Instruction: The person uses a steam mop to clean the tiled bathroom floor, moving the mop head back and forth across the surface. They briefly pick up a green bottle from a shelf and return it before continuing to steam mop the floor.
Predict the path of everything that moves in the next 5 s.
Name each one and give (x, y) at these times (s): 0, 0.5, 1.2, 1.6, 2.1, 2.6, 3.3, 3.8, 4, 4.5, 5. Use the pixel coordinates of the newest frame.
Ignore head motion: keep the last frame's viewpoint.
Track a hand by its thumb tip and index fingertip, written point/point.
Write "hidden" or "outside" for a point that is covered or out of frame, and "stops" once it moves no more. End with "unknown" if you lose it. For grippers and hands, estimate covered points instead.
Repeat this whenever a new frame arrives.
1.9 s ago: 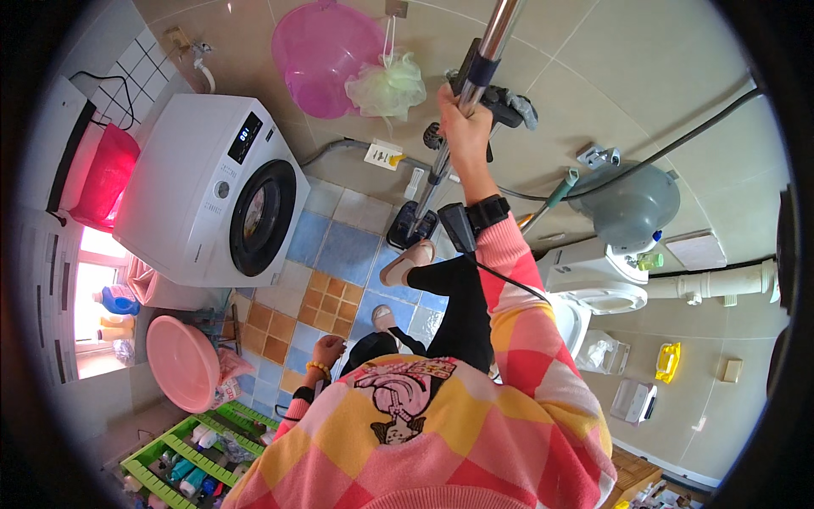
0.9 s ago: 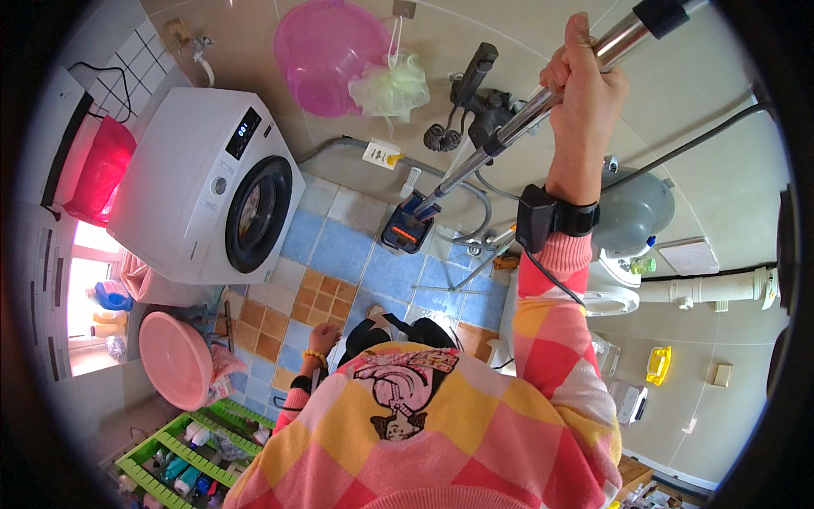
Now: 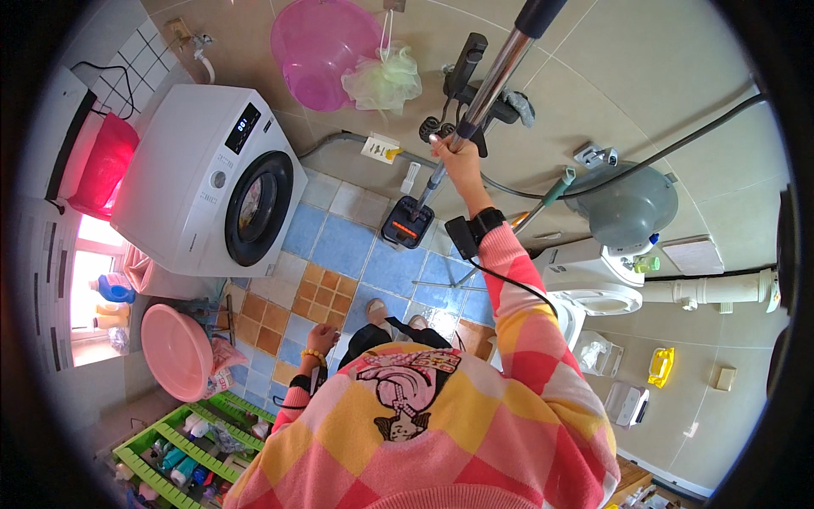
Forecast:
green-handled floor squeegee: (524, 221) (524, 221) (521, 232) (520, 231) (471, 290) (451, 336) (414, 469) (376, 498) (381, 487) (411, 406) (423, 320)
left hand: (334, 327)/(335, 331) (338, 318)/(339, 321) (352, 325)/(352, 326) (355, 357)/(356, 357) (439, 320)/(440, 293) (426, 338)/(429, 325) (403, 442)/(387, 443) (354, 483)/(344, 479) (354, 467)/(349, 463) (366, 375)/(358, 370) (381, 312)/(372, 313)
right hand: (430, 140)/(439, 149) (447, 155)/(459, 146) (515, 217)/(530, 222) (521, 197)/(522, 204) (437, 300)/(442, 284) (437, 316)/(416, 310) (394, 424)/(390, 421) (360, 464)/(356, 461) (363, 446)/(359, 443) (370, 346)/(368, 344) (384, 279)/(381, 280)

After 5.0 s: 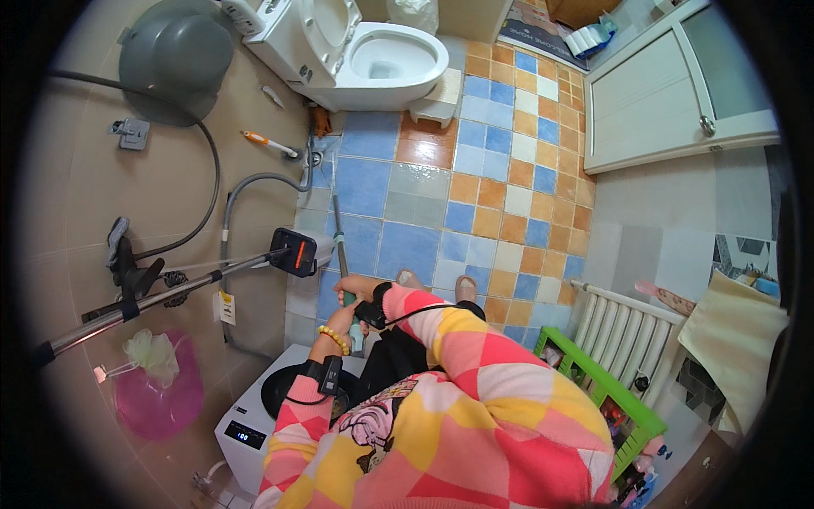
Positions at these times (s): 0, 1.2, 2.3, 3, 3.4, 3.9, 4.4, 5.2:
green-handled floor squeegee: (343, 265) (343, 235) (420, 199) (541, 299) (456, 222) (378, 134) (460, 240) (464, 330)
left hand: (359, 297)/(362, 307) (345, 271)/(346, 276) (453, 270)/(461, 258) (597, 269)/(594, 265) (572, 254)/(570, 251) (561, 242)/(558, 238) (511, 259)/(509, 247) (456, 264)/(456, 264)
right hand: (334, 289)/(336, 291) (335, 260)/(343, 268) (447, 201)/(451, 195) (534, 292)/(541, 289) (447, 193)/(450, 188) (382, 106)/(387, 103) (467, 220)/(471, 214) (468, 308)/(476, 310)

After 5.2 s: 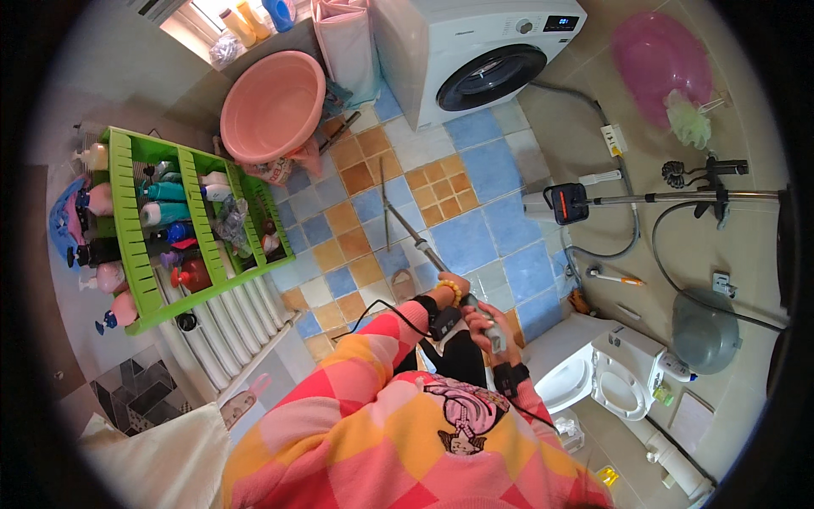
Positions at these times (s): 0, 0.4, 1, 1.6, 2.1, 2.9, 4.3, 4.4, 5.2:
green-handled floor squeegee: (429, 252) (466, 243) (554, 196) (552, 177) (575, 207) (542, 229) (589, 357) (587, 353) (591, 350)
left hand: (461, 293)/(458, 291) (476, 262)/(477, 270) (548, 232)/(541, 245) (541, 207)/(529, 205) (544, 246)/(532, 255) (507, 261)/(492, 271) (494, 286)/(486, 285) (482, 272)/(475, 270) (471, 260)/(464, 258)
right hand: (482, 304)/(475, 308) (499, 285)/(499, 294) (570, 251)/(567, 260) (572, 208)/(572, 210) (585, 254)/(582, 256) (545, 272)/(539, 280) (538, 395)/(534, 399) (537, 387)/(532, 392) (544, 368)/(539, 372)

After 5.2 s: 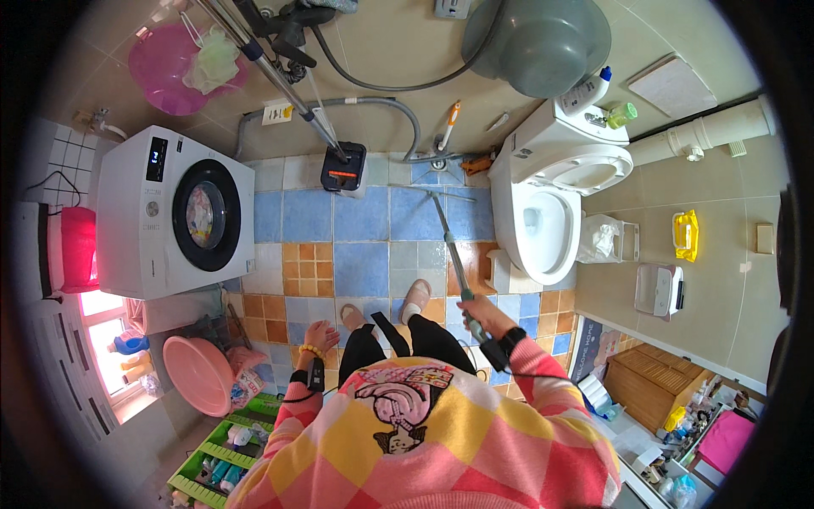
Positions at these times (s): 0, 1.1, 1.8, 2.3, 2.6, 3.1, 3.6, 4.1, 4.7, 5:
green-handled floor squeegee: (454, 255) (469, 244) (507, 207) (521, 169) (515, 163) (513, 153) stops
left hand: (326, 321)/(326, 322) (337, 305)/(336, 305) (338, 308)/(341, 307) (333, 314)/(336, 314) (335, 314)/(336, 317) (323, 288)/(326, 292) (309, 208)/(317, 208) (309, 188)/(315, 190) (290, 235)/(295, 238) (288, 220)/(295, 222)
right hand: (458, 303)/(462, 309) (495, 262)/(491, 266) (555, 157)/(550, 158) (554, 119)/(564, 119) (539, 136)/(549, 136) (480, 226)/(479, 225) (418, 168)/(417, 166) (430, 166)/(424, 169) (343, 138)/(341, 139) (326, 99)/(328, 95)

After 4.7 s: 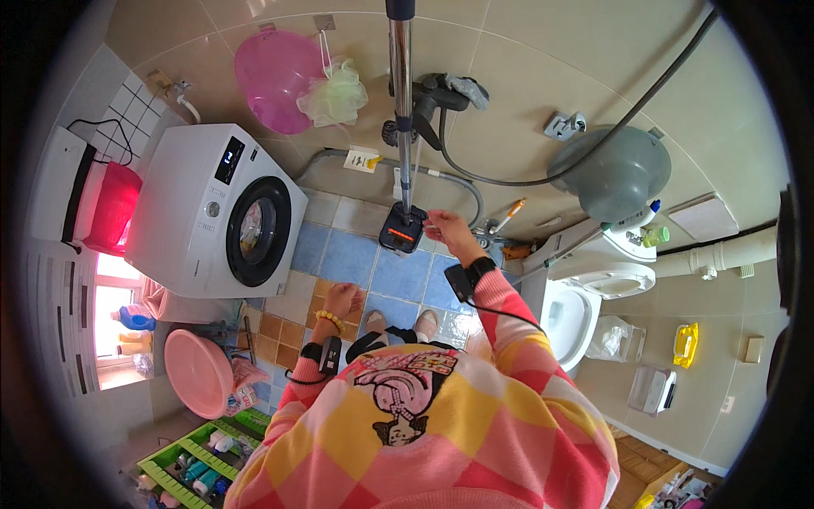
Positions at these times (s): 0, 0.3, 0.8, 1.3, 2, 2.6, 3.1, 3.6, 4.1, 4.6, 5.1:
flat mop with steel pole: (403, 125) (403, 125) (402, 125) (410, 128) (380, 105) (417, 105) (395, 111) (349, 130) (373, 120) (405, 110) (359, 134)
left hand: (355, 286)/(358, 290) (358, 273)/(363, 276) (391, 164)/(393, 166) (413, 178)/(414, 172) (369, 194)/(373, 192) (308, 314)/(313, 317) (306, 307)/(311, 308) (307, 304)/(311, 305) (309, 309)/(312, 313) (308, 309)/(313, 310) (308, 305)/(312, 306)
right hand: (431, 215)/(427, 214) (417, 168)/(419, 163) (414, 157)/(414, 154) (415, 167)/(411, 155) (393, 128)/(399, 129) (428, 30)/(435, 48) (406, 42)/(413, 57) (385, 115)/(389, 124) (401, 86)/(408, 97) (406, 26)/(417, 43) (390, 123)/(396, 131)

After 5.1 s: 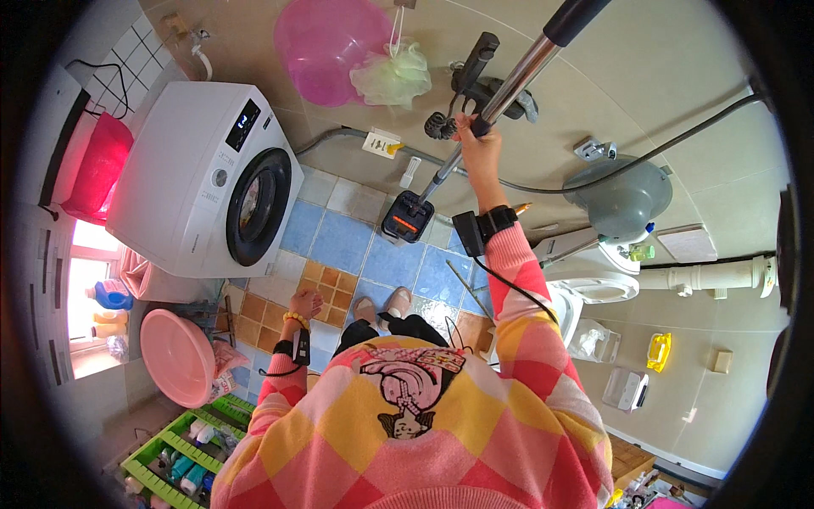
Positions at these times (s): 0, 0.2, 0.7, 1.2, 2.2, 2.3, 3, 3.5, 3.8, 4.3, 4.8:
flat mop with steel pole: (477, 131) (478, 135) (478, 144) (488, 161) (498, 165) (500, 169) (521, 148) (490, 159) (532, 128) (489, 115) (461, 143)
left hand: (313, 290)/(316, 291) (319, 289)/(323, 290) (330, 292)/(333, 292) (342, 284)/(345, 283) (307, 282)/(311, 283) (303, 284)/(308, 283) (297, 278)/(299, 279) (306, 287)/(308, 289) stops
right hand: (458, 118)/(460, 126) (458, 121)/(461, 130) (456, 136)/(461, 141) (467, 161)/(467, 160) (478, 152)/(480, 155) (479, 155)/(482, 157) (518, 130)/(518, 123) (473, 134)/(475, 135) (570, 71)/(566, 64) (483, 87)/(485, 85) (443, 122)/(445, 125)

